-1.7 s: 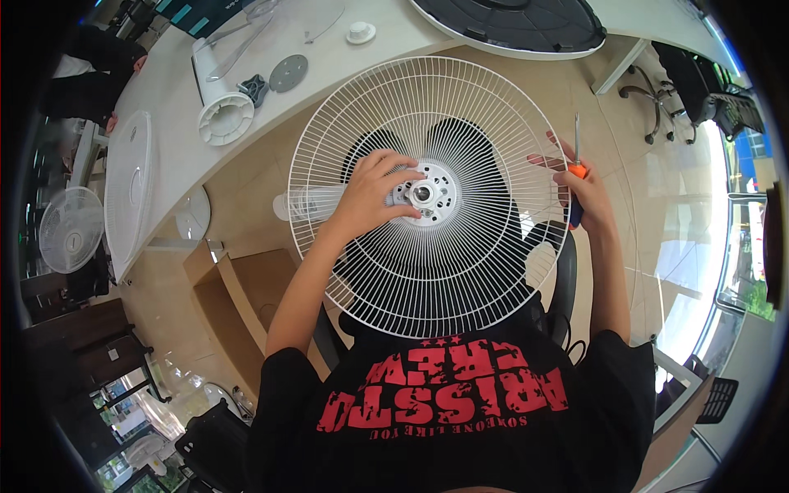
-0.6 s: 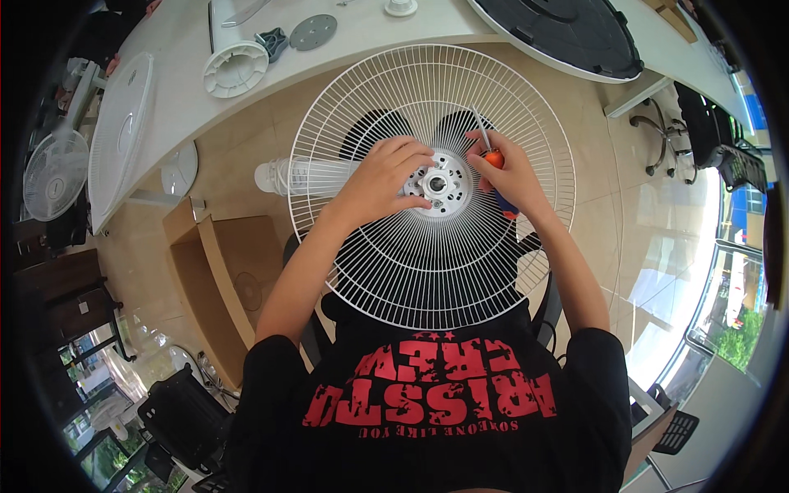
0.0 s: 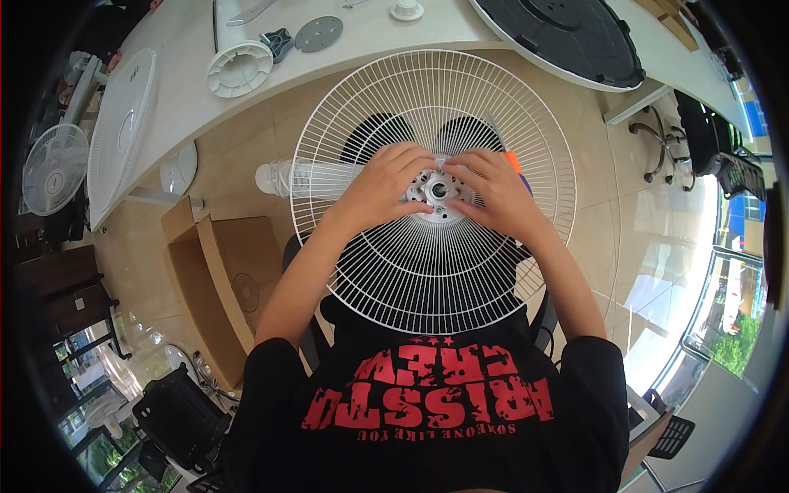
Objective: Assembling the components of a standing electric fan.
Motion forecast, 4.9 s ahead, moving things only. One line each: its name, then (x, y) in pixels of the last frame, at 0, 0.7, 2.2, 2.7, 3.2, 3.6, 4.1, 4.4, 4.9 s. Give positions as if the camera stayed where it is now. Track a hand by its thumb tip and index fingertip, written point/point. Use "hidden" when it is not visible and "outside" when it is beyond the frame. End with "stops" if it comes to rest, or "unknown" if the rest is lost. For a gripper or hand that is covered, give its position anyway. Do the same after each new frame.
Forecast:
white plastic grille lock nut: (438, 190) (440, 191) (440, 184) (448, 178) (447, 179) (452, 178) (442, 182) stops
left hand: (428, 214)/(437, 167) (426, 208)/(435, 175) (444, 206)/(436, 168) (455, 198)/(430, 167) (446, 203)/(442, 165) (461, 196)/(437, 164) (449, 207)/(438, 167) (445, 212)/(436, 176) (454, 215)/(427, 184)
right hand: (456, 204)/(445, 169) (446, 212)/(458, 184) (458, 195)/(450, 162) (461, 184)/(460, 174) (469, 174)/(471, 165) (481, 160)/(488, 136) (481, 160)/(487, 133) (483, 167)/(489, 139) (472, 168)/(477, 140)

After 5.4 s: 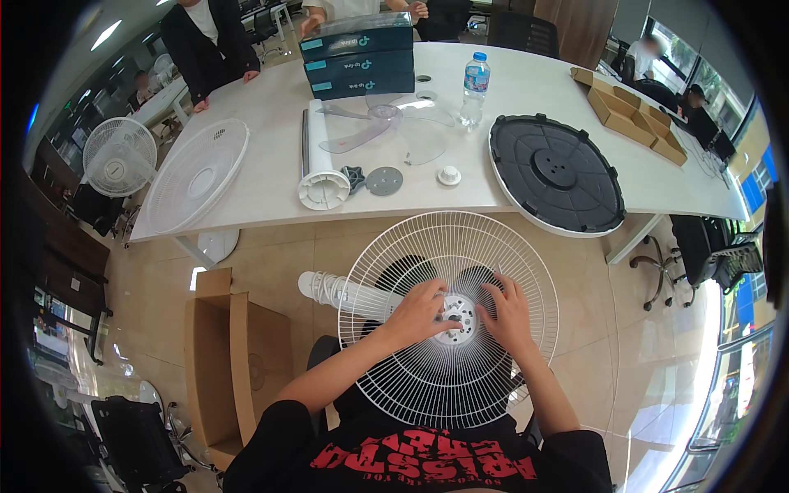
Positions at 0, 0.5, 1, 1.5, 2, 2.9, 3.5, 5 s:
white plastic grille lock nut: (451, 318) (453, 319) (452, 320) (447, 315) (446, 315) (456, 320) (427, 222) (429, 184)
white fan motor with neck: (382, 304) (383, 306) (382, 305) (380, 302) (376, 303) (386, 306) (400, 306) (400, 306)
left hand: (454, 330)/(439, 313) (448, 340)/(464, 316) (460, 338)/(462, 304) (450, 333)/(441, 300) (456, 329)/(440, 302) (456, 342)/(473, 302) (439, 234)/(428, 207) (363, 365)/(355, 313)
right hand: (479, 309)/(485, 286) (479, 310)/(485, 288) (478, 311)/(485, 289) (479, 311)/(485, 289) (478, 311)/(485, 289) (480, 310)/(485, 286) (489, 312)/(494, 288) (557, 322)/(557, 314)

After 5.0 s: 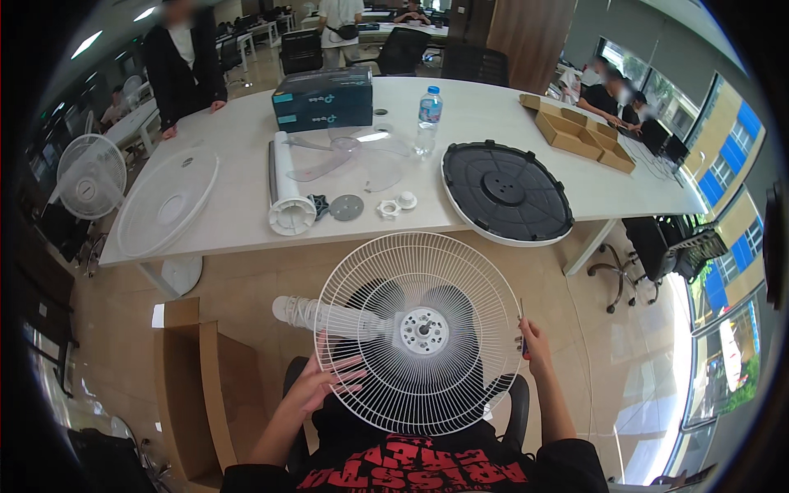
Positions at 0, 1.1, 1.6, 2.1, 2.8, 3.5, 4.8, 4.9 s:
white wire rear fan grille: (420, 332) (432, 328) (421, 334) (423, 331) (423, 323) (429, 324) (156, 196) (152, 209)
orange and blue screwdriver: (524, 338) (528, 339) (528, 350) (525, 351) (521, 352) (533, 364) (449, 317) (447, 319)
left hand: (338, 379)/(325, 332) (346, 340)/(332, 306) (328, 369)/(328, 321) (317, 358)/(319, 306) (309, 335)/(318, 290) (306, 324)/(322, 286) (123, 269)/(122, 250) (125, 263)/(126, 253)
right hand: (519, 324)/(518, 318) (524, 345)/(518, 328) (523, 343)/(522, 331) (515, 360)/(519, 340) (511, 359)/(517, 341) (521, 374)/(531, 352) (436, 340)/(434, 326) (432, 346)/(433, 328)

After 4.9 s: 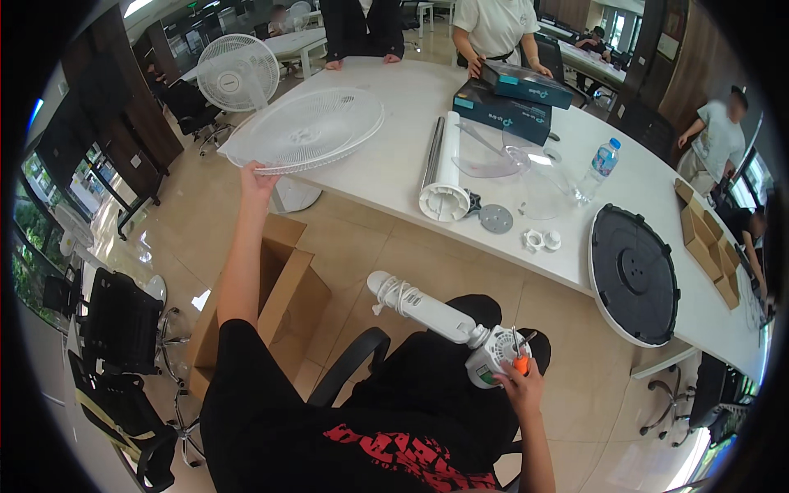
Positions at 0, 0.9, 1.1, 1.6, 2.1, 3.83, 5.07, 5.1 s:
orange and blue screwdriver: (520, 362) (510, 382) (501, 386) (539, 388) (517, 367) (481, 346) (514, 381) (515, 381)
white fan motor with neck: (462, 329) (464, 336) (459, 336) (439, 340) (431, 359) (423, 353) (451, 357) (451, 357)
left hand: (258, 164)/(262, 156) (394, 273)/(391, 259) (446, 358)/(475, 317) (440, 360)/(449, 346) (428, 382)/(439, 366) (423, 372)/(427, 362) (443, 380)/(465, 367) (443, 382)/(465, 367)
right hand: (493, 378)/(504, 363) (485, 387)/(494, 376) (479, 391)/(486, 380) (508, 387)/(515, 377) (510, 371)/(495, 369) (460, 359)/(462, 353) (505, 369)/(510, 362) (504, 369)/(509, 362)

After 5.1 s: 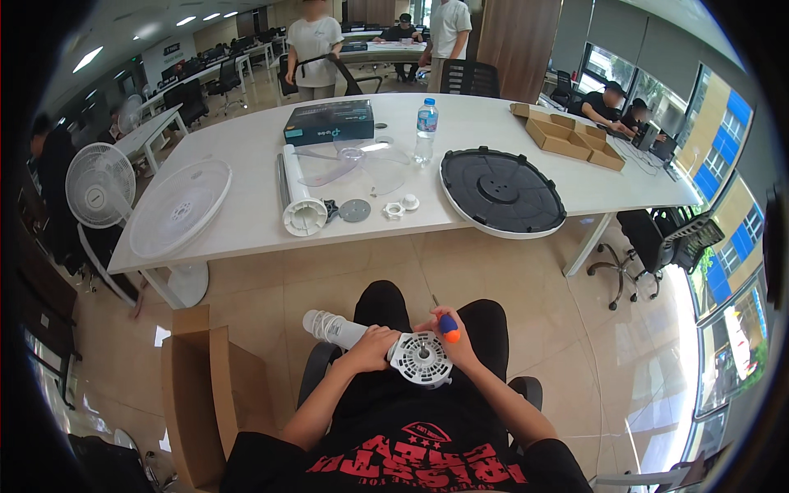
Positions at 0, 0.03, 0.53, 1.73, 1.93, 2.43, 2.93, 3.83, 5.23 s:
orange and blue screwdriver: (448, 325) (447, 325) (435, 323) (460, 312) (458, 314) (447, 309) (446, 329) stops
translucent plastic fan blade: (350, 159) (350, 159) (350, 159) (350, 159) (350, 159) (350, 159) (350, 159) (354, 142) (497, 187)
left hand: (393, 364)/(402, 342) (393, 366)/(402, 342) (394, 381)/(397, 339) (405, 383)/(410, 344) (407, 387)/(413, 338) (402, 386)/(403, 339) (408, 381)/(410, 340) (307, 154)/(313, 144) (485, 229)/(480, 203)
right hand: (432, 321)/(433, 314) (431, 321)/(432, 313) (419, 320)/(418, 311) (443, 314)/(437, 309) (436, 319)/(433, 313) (432, 312)/(426, 309) (427, 334)/(428, 330) (434, 338)/(437, 334) (425, 338)/(429, 332)

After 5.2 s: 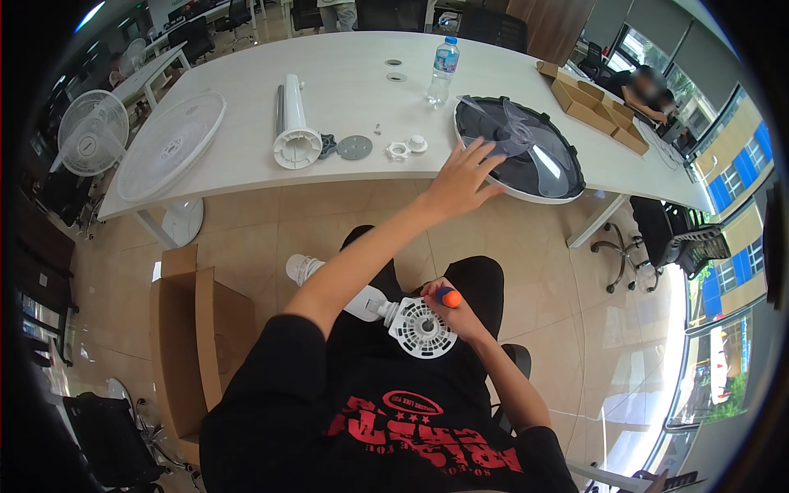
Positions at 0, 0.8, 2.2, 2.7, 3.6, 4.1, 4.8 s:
orange and blue screwdriver: (448, 297) (413, 278) (426, 278) (390, 275) (363, 292) (398, 285) (426, 281)
white fan motor with neck: (386, 311) (355, 322) (354, 322) (358, 324) (347, 325) (369, 314) (380, 310)
left hand: (503, 186)/(500, 156) (396, 362)/(381, 295) (396, 361)/(388, 299) (399, 363)/(388, 302) (394, 354)/(372, 301) (408, 353)/(403, 294) (415, 357)/(412, 298)
right hand: (423, 299)/(428, 294) (393, 286)/(390, 283) (409, 284)/(408, 285) (380, 301)/(390, 240) (359, 296)/(349, 271) (394, 279)/(389, 263) (428, 261)/(423, 258)

